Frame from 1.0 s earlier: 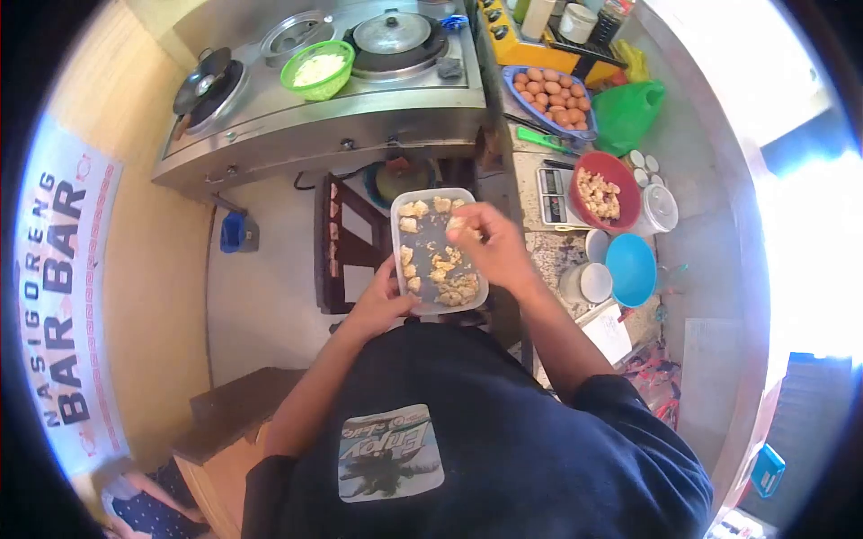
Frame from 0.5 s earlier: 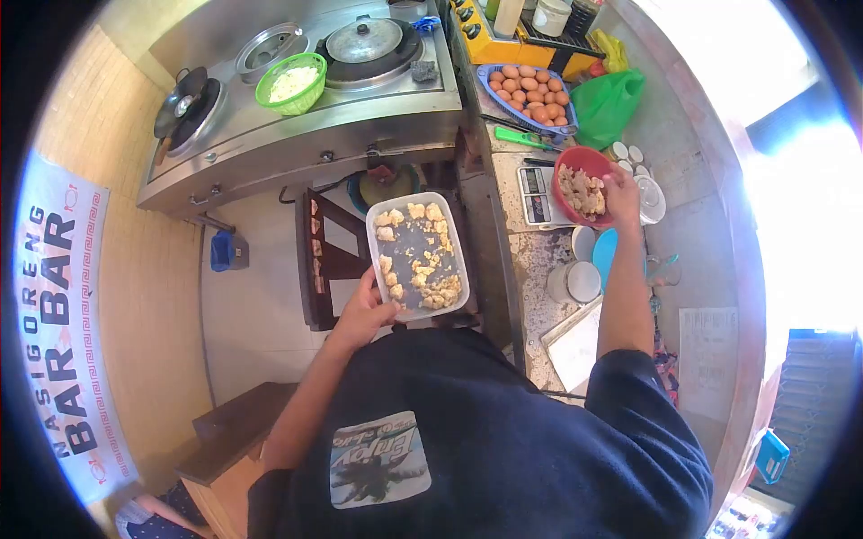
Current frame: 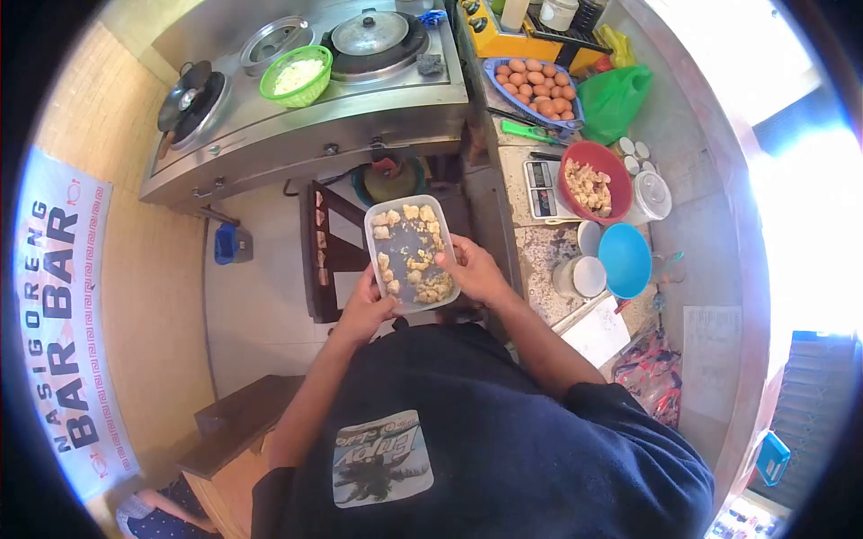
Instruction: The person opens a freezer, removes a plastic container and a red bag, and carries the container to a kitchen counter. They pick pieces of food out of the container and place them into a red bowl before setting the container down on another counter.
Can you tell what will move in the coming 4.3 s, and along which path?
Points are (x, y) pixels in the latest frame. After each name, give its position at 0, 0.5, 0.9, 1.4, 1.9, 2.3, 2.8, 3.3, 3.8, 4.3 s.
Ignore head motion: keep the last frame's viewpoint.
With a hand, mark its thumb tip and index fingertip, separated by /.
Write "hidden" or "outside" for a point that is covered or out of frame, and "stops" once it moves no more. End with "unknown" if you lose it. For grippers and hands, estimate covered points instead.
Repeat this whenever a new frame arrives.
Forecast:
clear plastic food container: (411, 255) (413, 271) (409, 266) (413, 249) (416, 241) (350, 234) (189, 256) (173, 381) (214, 422) (225, 421)
left hand: (394, 298)/(383, 260) (392, 315)/(385, 268) (390, 312)/(381, 264) (394, 300)/(375, 255) (318, 400)/(317, 387) (300, 425)/(308, 414) (255, 397)/(265, 393) (229, 405)/(242, 401) (232, 361)/(244, 348) (214, 259)/(226, 254)
right hand: (438, 256)/(443, 239) (418, 275)/(418, 246) (452, 262)/(461, 233) (444, 246)/(440, 232) (443, 240)/(441, 237) (369, 241)/(372, 236) (182, 243)/(191, 239) (164, 367)/(166, 365) (206, 414)/(206, 416) (215, 411)/(219, 411)

